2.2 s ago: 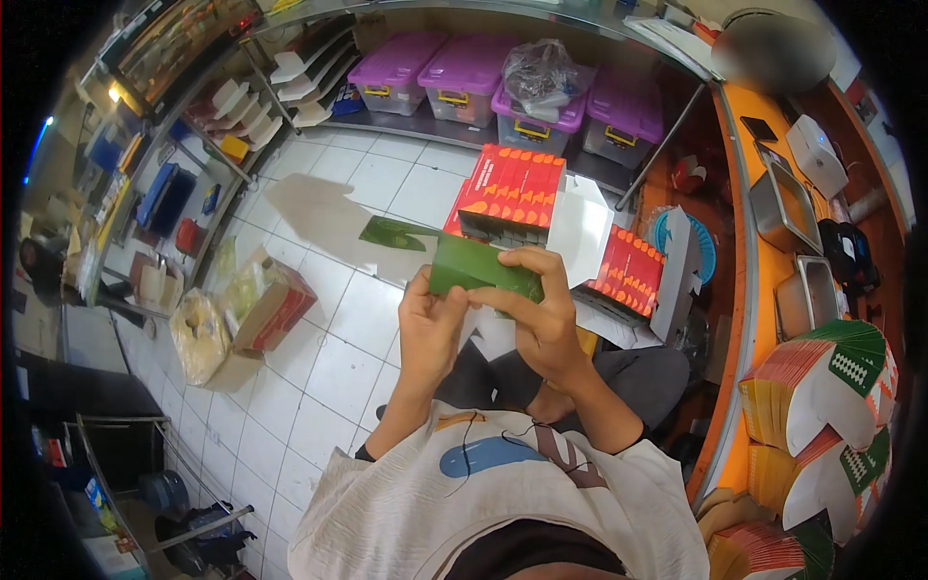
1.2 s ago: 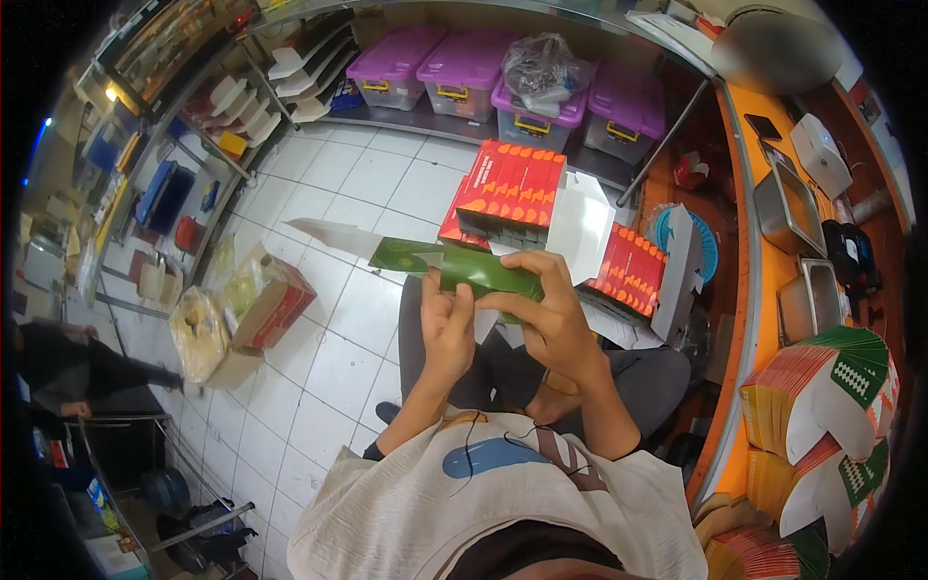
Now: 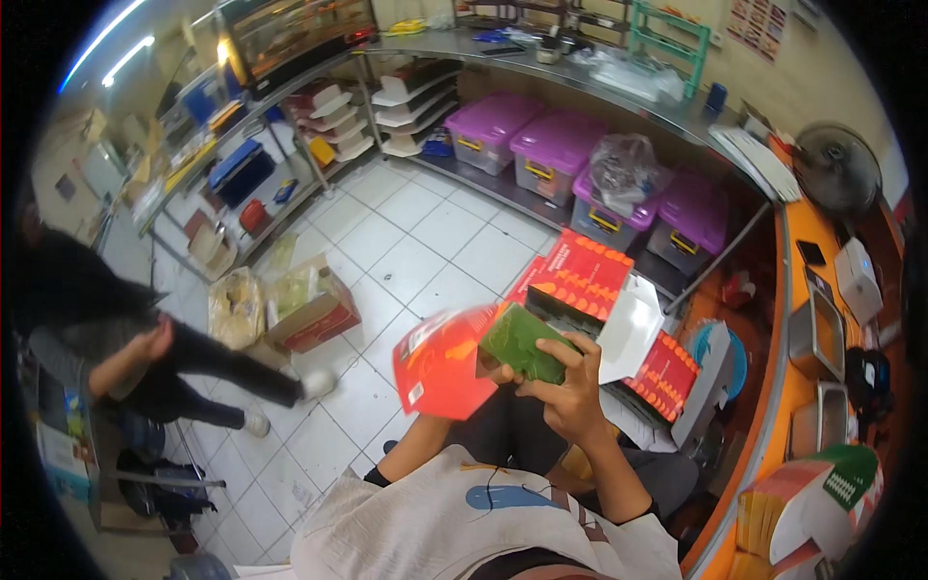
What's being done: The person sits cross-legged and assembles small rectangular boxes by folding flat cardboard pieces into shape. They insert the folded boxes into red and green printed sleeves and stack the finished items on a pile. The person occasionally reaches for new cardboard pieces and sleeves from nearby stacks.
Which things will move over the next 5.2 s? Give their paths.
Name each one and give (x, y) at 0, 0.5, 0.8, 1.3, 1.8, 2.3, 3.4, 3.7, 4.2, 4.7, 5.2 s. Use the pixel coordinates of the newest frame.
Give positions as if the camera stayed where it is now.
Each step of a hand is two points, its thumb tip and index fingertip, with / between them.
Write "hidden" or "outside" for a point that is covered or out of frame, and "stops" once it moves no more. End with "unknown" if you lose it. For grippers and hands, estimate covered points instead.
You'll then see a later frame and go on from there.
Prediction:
red and green cardboard box: (471, 352) (504, 341) (454, 367) (437, 377) (432, 376) (449, 358) (420, 370) (424, 367) (437, 370) (482, 389) (493, 390)
black-handled scissors: hidden hidden hidden hidden hidden hidden hidden (759, 331) (788, 394) (775, 426) (775, 426)
left hand: (515, 356)/(516, 330) (504, 418)/(521, 357) (466, 423)/(476, 405) (429, 366)/(436, 365) (422, 368)/(429, 367) (457, 378)/(465, 372) (443, 384)/(452, 377) (442, 381)/(450, 374) (440, 380)/(447, 377) (473, 407)/(478, 403) (505, 413)/(519, 396)
right hand: (538, 390)/(528, 392) (558, 356)/(541, 356) (498, 341)/(489, 330) (459, 373)/(458, 335) (453, 364)/(474, 352) (778, 427)/(785, 428) (804, 392)/(806, 393) (804, 336)/(802, 329) (781, 401)/(787, 399) (539, 397)/(548, 364) (534, 415)/(537, 404)

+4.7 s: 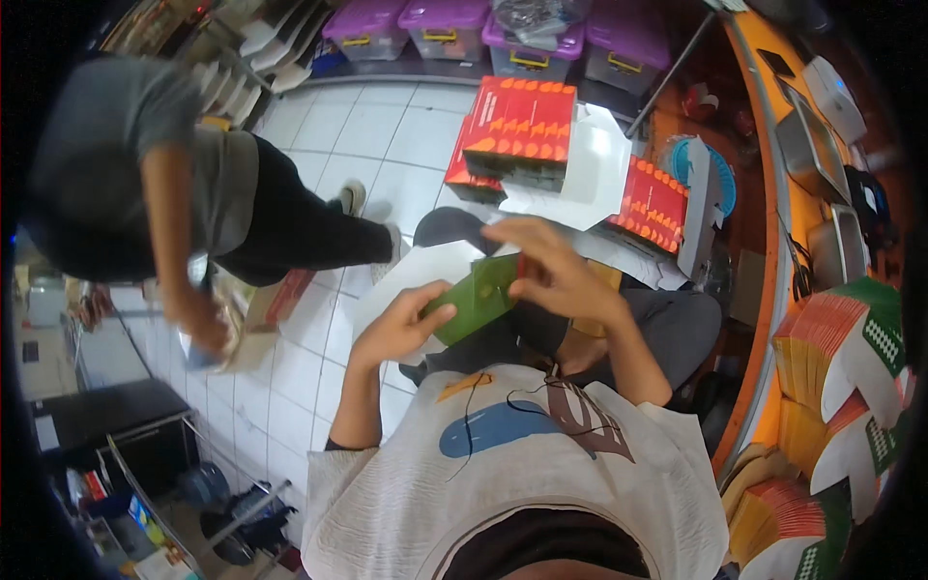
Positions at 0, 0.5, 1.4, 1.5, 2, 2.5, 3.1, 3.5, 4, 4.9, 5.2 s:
red and green cardboard box: (452, 290) (468, 284) (517, 273) (525, 258) (534, 282) (678, 182) (597, 148) (596, 150) (588, 159) (588, 144) (589, 151)
left hand: (452, 312)/(457, 304) (490, 303)/(498, 278) (490, 283)/(481, 258) (499, 294)/(490, 265) (504, 351)/(478, 285) (544, 123)/(542, 96) (555, 138)/(550, 106) (559, 140)/(551, 108) unknown
right hand: (518, 277)/(515, 236) (522, 296)/(521, 282) (549, 292)/(570, 310) (545, 304)/(569, 323) (539, 338)/(553, 320) (675, 263)/(680, 238) (561, 183)/(573, 176) (565, 193)/(569, 177) (583, 166)/(580, 155) (561, 183)/(563, 173) (576, 186)/(579, 166)

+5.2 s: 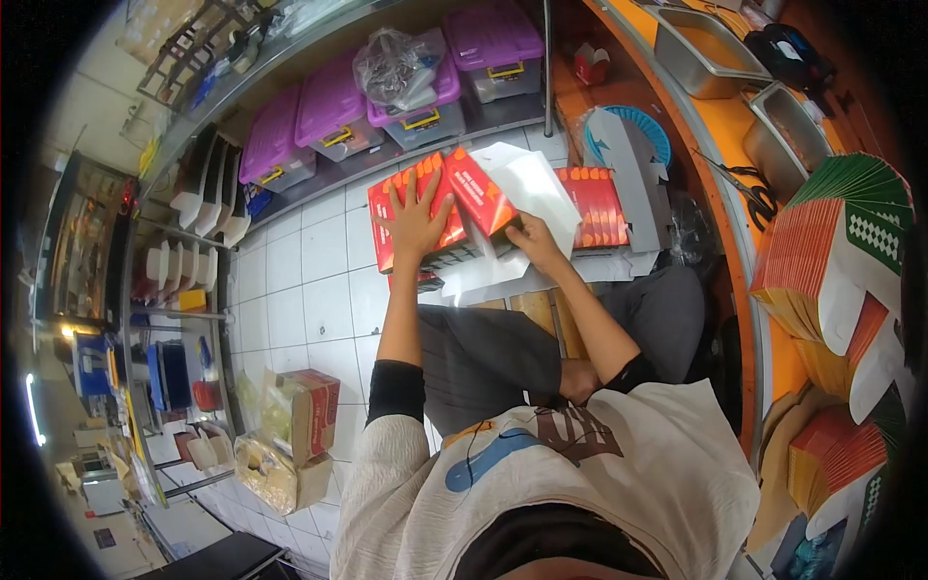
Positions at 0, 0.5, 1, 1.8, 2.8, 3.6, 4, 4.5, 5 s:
red and green cardboard box: (496, 196) (488, 193) (497, 195) (499, 199) (484, 237) stops
red and green cardboard box: (632, 174) (632, 174) (632, 174) (632, 174) (477, 207) (577, 192) (646, 341) (357, 346) (326, 387)
red and green cardboard box: hidden hidden hidden hidden hidden hidden (549, 352) (531, 350) (531, 350)
right hand: (504, 232)/(499, 210) (477, 236)/(480, 220) (477, 243)/(475, 226) (468, 239)/(470, 221) (567, 306)/(563, 296) (580, 364)/(585, 349) (675, 350)/(665, 364) (446, 433)/(441, 431) (416, 357)/(426, 335)

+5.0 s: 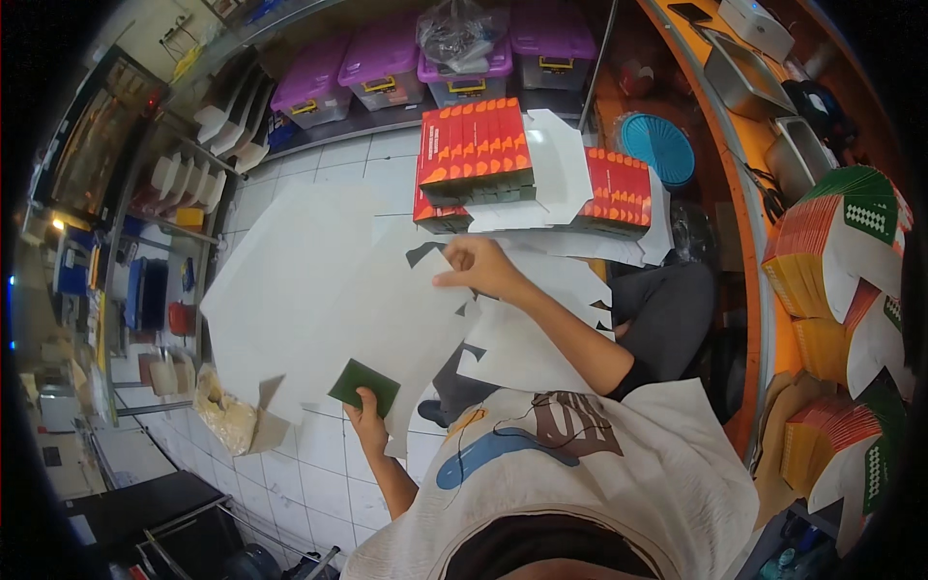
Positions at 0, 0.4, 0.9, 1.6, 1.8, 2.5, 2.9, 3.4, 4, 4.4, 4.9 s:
red and green cardboard box: (331, 297) (321, 314) (370, 320) (323, 344) (325, 338) (341, 325) (326, 319) (320, 303) (388, 333) (393, 341) (391, 347)
left hand: (359, 385)/(363, 376) (368, 382)/(371, 378) (357, 345)/(323, 339) (299, 346)/(307, 330) (315, 341)/(317, 327) (282, 358)/(301, 341) (300, 350)/(312, 358) (298, 331)/(303, 312) (418, 346)/(419, 341) (418, 342)/(421, 334) (414, 334)/(423, 324)
right hand: (438, 279)/(451, 261) (384, 308)/(395, 300) (376, 331)/(381, 322) (379, 359)/(351, 352) (370, 361)/(344, 346) (392, 347)/(392, 353) (373, 352)/(375, 349) (351, 343)/(359, 340) (417, 321)/(405, 294) (423, 317)/(425, 293) (421, 320)/(412, 312)

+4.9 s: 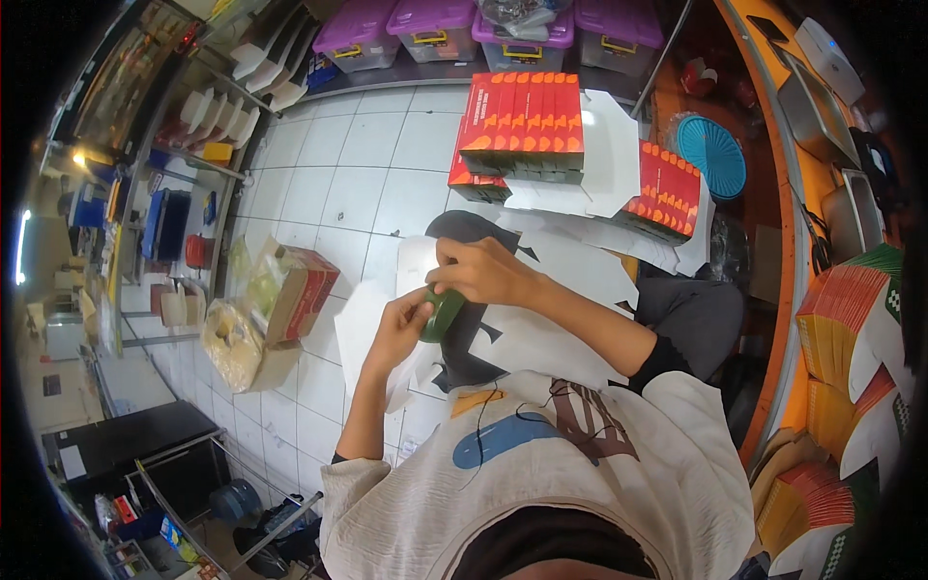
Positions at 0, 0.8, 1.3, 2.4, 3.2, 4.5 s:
red and green cardboard box: (406, 312) (378, 249) (413, 255) (790, 168) (680, 110) (647, 112)
left hand: (432, 304)/(443, 294) (355, 333)/(331, 324) (399, 267)/(376, 244) (521, 139)/(519, 104) (571, 142)/(563, 104) unknown
right hand: (441, 292)/(434, 283) (441, 237)/(461, 239) (448, 253)/(482, 268) (661, 227)/(668, 199) (591, 174)/(602, 170) (577, 185)/(579, 181)

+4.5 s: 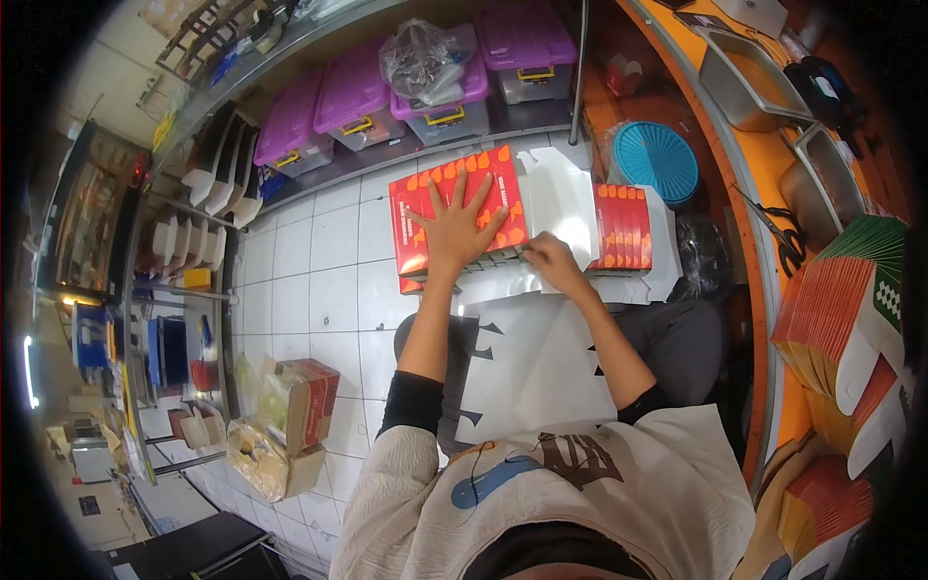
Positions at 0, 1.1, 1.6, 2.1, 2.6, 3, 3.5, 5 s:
red and green cardboard box: (539, 203) (526, 202) (522, 215) stops
red and green cardboard box: (529, 365) (529, 365) (543, 371) (599, 335) (319, 368) (355, 371) (326, 424) (358, 409)
right hand: (523, 253)/(524, 248) (553, 275)/(561, 254) (596, 378)/(611, 359) (656, 425)/(659, 402) (399, 409)/(402, 359) (390, 408)/(391, 400) (394, 451)/(356, 435) (419, 410)/(405, 431)

